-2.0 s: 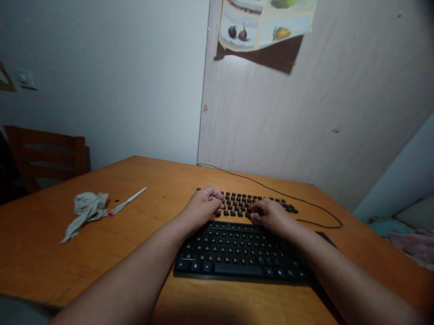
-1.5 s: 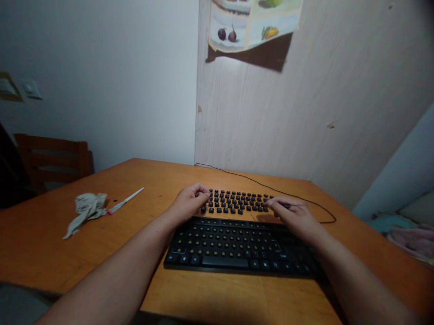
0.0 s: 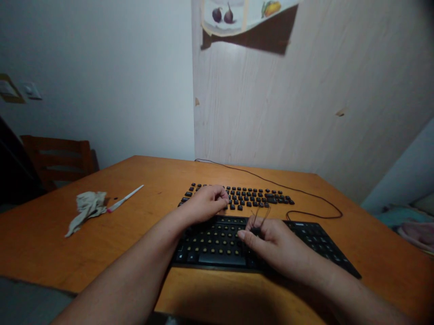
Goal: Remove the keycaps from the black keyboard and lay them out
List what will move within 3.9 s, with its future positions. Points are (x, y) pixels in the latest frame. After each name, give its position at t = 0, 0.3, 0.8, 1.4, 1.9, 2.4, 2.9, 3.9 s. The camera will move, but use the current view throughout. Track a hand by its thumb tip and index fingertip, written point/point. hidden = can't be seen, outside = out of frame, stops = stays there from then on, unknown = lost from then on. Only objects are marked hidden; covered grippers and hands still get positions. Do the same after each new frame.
wire keycap puller: (256, 231) (252, 234) (253, 231) (255, 231) (260, 225) (271, 214) (265, 220) (270, 219)
small black keycap: hidden hidden hidden hidden (243, 238) (251, 224) (246, 216) (254, 211)
left hand: (228, 203)/(227, 205) (231, 209)/(231, 210) (234, 226)/(234, 229) (235, 240)/(235, 238) (237, 252)/(237, 237) (248, 233)/(249, 223) (243, 225)/(243, 219) (235, 209)/(233, 200)
right hand: (243, 234)/(248, 245) (240, 239)/(245, 249) (239, 234)/(237, 243) (241, 237)/(242, 242) (247, 230)/(253, 236) (254, 212)/(262, 221) (250, 217)/(244, 217) (259, 215)/(256, 212)

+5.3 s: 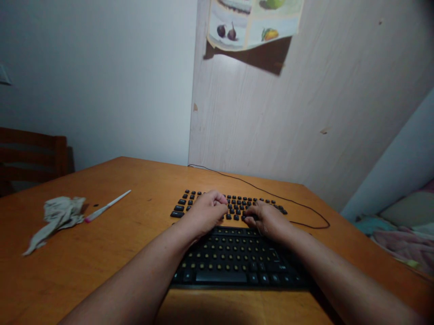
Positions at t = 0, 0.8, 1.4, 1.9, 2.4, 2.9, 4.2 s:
wire keycap puller: (258, 223) (285, 230) (270, 250) (262, 251) (263, 246) (262, 245) (279, 222)
left hand: (229, 209)/(227, 205) (235, 224)/(235, 220) (236, 233)/(239, 232) (237, 235)/(239, 234) (238, 236)/(240, 235) (237, 238)/(240, 237) (246, 268)/(245, 253)
right hand: (249, 219)/(246, 217) (266, 236)/(274, 240) (255, 261)/(261, 263) (251, 266)/(255, 270) (251, 251)/(255, 261) (251, 252)/(255, 259) (262, 223)/(270, 230)

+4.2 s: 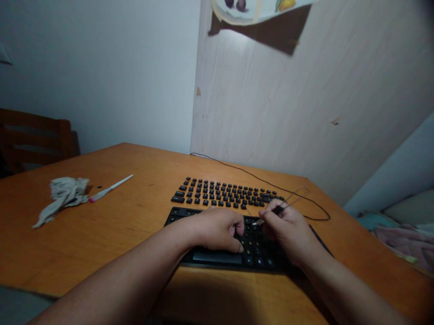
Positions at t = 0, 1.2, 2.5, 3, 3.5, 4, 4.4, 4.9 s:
wire keycap puller: (277, 210) (258, 228) (262, 214) (270, 203) (290, 223) (281, 237) (274, 240) (276, 240)
small black keycap: (255, 225) (244, 218) (250, 207) stops
left hand: (241, 251)/(241, 238) (241, 221)/(242, 213) (228, 196)/(229, 190) (229, 198)/(230, 195) (235, 216)/(237, 215) (237, 222)/(238, 222) stops
right hand: (260, 211)/(268, 218) (248, 226)/(244, 220) (254, 210)/(252, 209) (258, 202)/(256, 200) (267, 223)/(277, 232) (261, 243)/(267, 246) (258, 248)/(263, 248) (259, 240)/(264, 246)

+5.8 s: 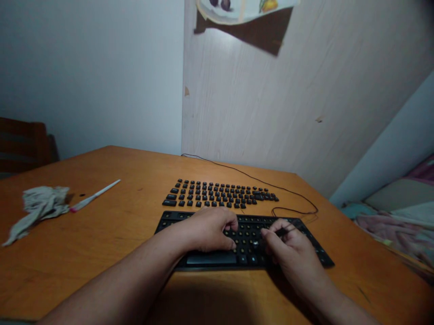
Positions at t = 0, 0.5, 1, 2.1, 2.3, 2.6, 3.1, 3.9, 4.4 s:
wire keycap puller: (280, 234) (272, 214) (264, 210) (265, 206) (262, 207) (261, 207) (260, 206) (266, 202) (293, 201)
small black keycap: (255, 244) (245, 215) (238, 212) (253, 204) (251, 206) stops
left hand: (234, 247)/(235, 233) (245, 223)/(246, 216) (237, 217)/(238, 211) (229, 198)/(227, 193) (227, 196)/(226, 191) (227, 198)/(226, 193) (227, 199)/(226, 195) (228, 200)/(226, 197) (225, 202)/(225, 200)
right hand: (264, 229)/(272, 239) (256, 210)/(260, 221) (250, 208)/(242, 202) (258, 207)/(256, 205) (255, 209)/(253, 207) (254, 208)/(252, 207) (253, 208)/(251, 207) (257, 202)/(256, 202) (281, 197)/(278, 199)

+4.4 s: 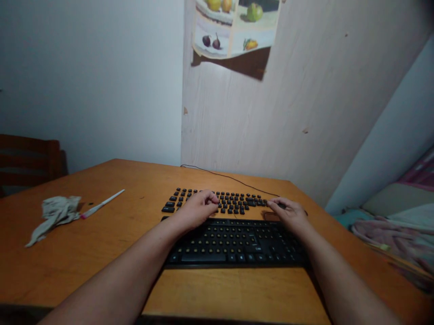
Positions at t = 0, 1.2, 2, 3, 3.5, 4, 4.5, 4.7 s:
wire keycap puller: (281, 205) (281, 211) (267, 230) (261, 230) (266, 237) (269, 233) stops
left hand: (218, 207)/(218, 205) (233, 225)/(235, 223) (234, 226)/(236, 224) (233, 227)/(234, 224) (234, 227)/(233, 224) (243, 236)/(234, 223) stops
right hand: (270, 202)/(268, 204) (268, 212)/(271, 217) (258, 240)/(258, 239) (254, 239)/(254, 239) (258, 246)/(257, 244) (259, 238)/(260, 239) stops

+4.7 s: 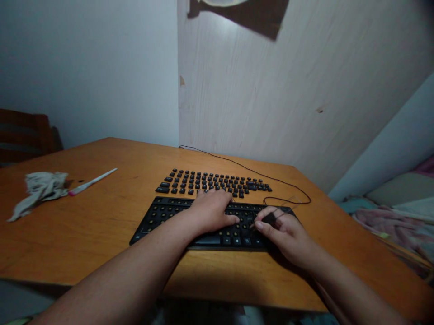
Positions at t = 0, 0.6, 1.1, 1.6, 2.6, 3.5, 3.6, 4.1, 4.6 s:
wire keycap puller: (269, 219) (264, 220) (266, 220) (274, 212) (278, 213) (266, 222) (266, 220) (266, 197) (264, 194)
wide black keycap: hidden hidden (247, 231) (250, 226) hidden (246, 211) (247, 210) (252, 195) (249, 196)
left hand: (239, 220)/(230, 206) (239, 221)/(231, 206) (239, 221)/(231, 205) (239, 220)/(232, 205) (238, 208)/(239, 206) (239, 209)/(239, 208) (240, 207)/(239, 205) (235, 192)/(233, 190) (236, 193)/(233, 192)
right hand: (259, 223)/(258, 224) (253, 226)/(254, 227) (253, 227)/(254, 229) (260, 217)/(261, 221) (265, 211)/(262, 209) (255, 219)/(251, 213) (256, 214)/(252, 210) (259, 201)/(259, 199) (259, 201)/(257, 199)

